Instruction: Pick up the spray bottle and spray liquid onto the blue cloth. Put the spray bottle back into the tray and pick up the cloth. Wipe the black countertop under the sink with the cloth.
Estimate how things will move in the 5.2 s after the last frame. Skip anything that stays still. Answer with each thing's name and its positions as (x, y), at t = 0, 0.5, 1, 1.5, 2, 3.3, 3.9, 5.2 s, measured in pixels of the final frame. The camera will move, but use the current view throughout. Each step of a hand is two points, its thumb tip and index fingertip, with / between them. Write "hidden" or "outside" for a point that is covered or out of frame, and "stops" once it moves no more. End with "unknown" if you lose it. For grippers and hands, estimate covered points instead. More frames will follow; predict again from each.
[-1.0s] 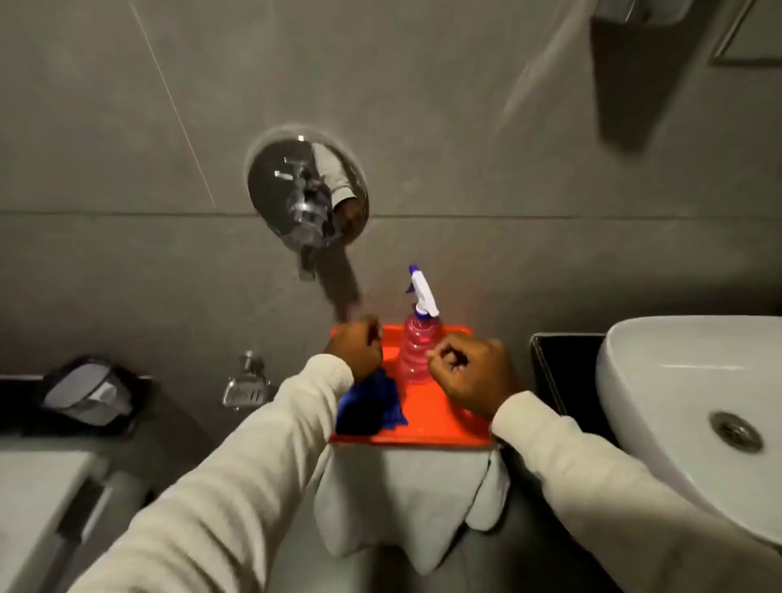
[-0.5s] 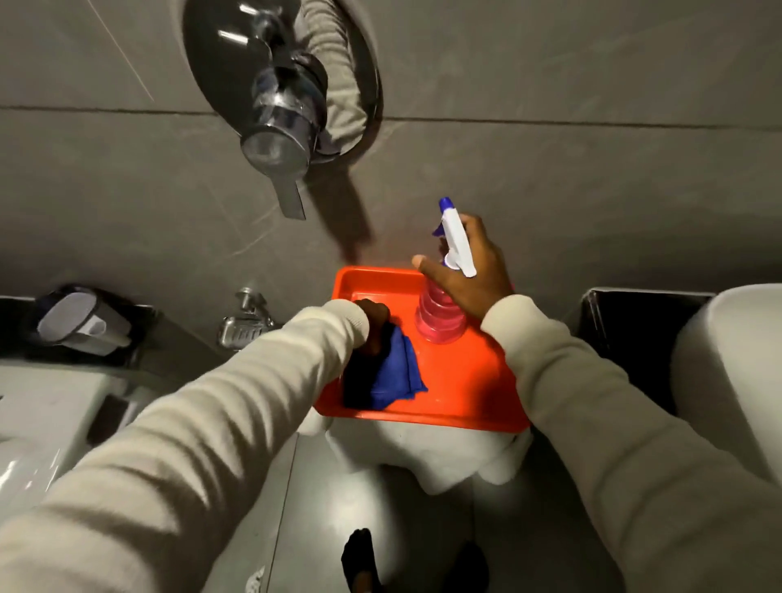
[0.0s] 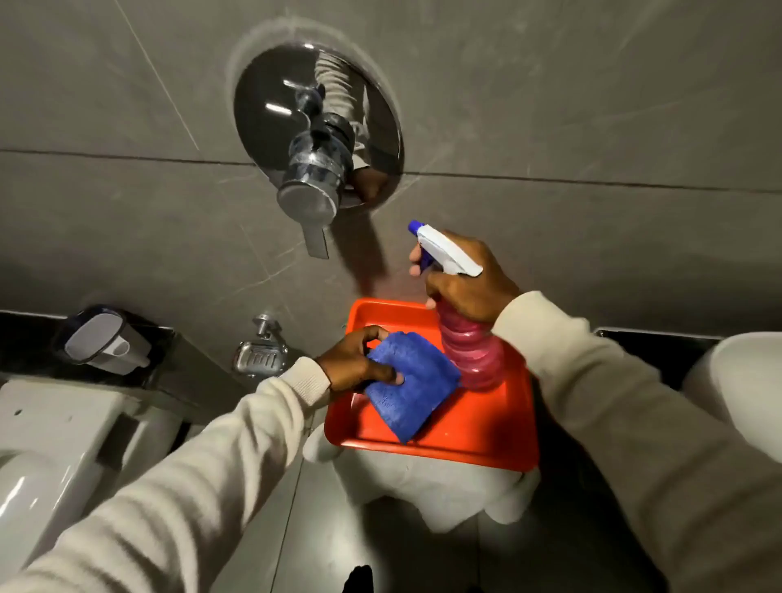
pink spray bottle: (462, 324) (528, 421) (531, 452) (537, 452) (527, 402) (460, 352) stops
blue cloth: (412, 381) (383, 372) (379, 387) (379, 393) (382, 377) outside outside outside
left hand: (401, 385)/(400, 356) (369, 361)/(384, 338) (362, 367)/(379, 348) (363, 367)/(378, 348) (359, 357)/(376, 338) (677, 567)/(688, 573) outside outside
right hand: (430, 285)/(412, 263) (408, 390)/(425, 387) (407, 417)/(459, 409) (411, 427)/(475, 411) (446, 361)/(477, 358) outside/(706, 590) outside outside

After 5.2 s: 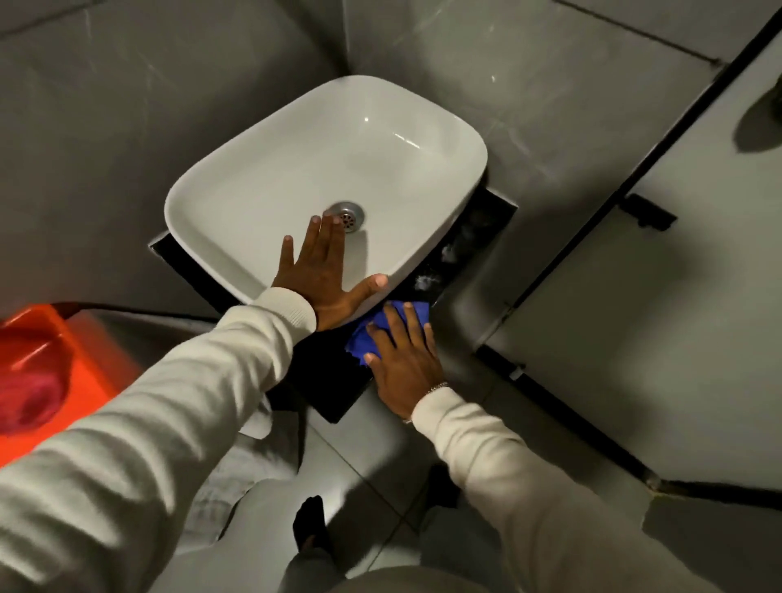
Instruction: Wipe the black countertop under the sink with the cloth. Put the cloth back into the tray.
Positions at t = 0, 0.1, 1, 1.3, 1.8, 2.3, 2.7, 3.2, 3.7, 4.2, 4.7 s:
blue cloth: (389, 331) (402, 321) (453, 266) (463, 250) (482, 223) (492, 206) (472, 241) (379, 334) (323, 386) (252, 419) outside
left hand: (382, 278)/(337, 217) (381, 278)/(329, 220) (436, 258)/(373, 200) (443, 244)/(383, 189) (455, 231)/(402, 174) (451, 228)/(399, 177) (450, 233)/(403, 182) (323, 321)/(295, 251) (297, 380)/(302, 383) (249, 449)/(236, 427) outside
right hand: (369, 358)/(373, 323) (385, 345)/(390, 314) (431, 296)/(431, 262) (445, 273)/(442, 243) (466, 244)/(465, 219) (471, 220)/(475, 202) (438, 267)/(449, 238) (312, 369)/(356, 321) (339, 379)/(352, 354) (269, 415)/(261, 387) outside

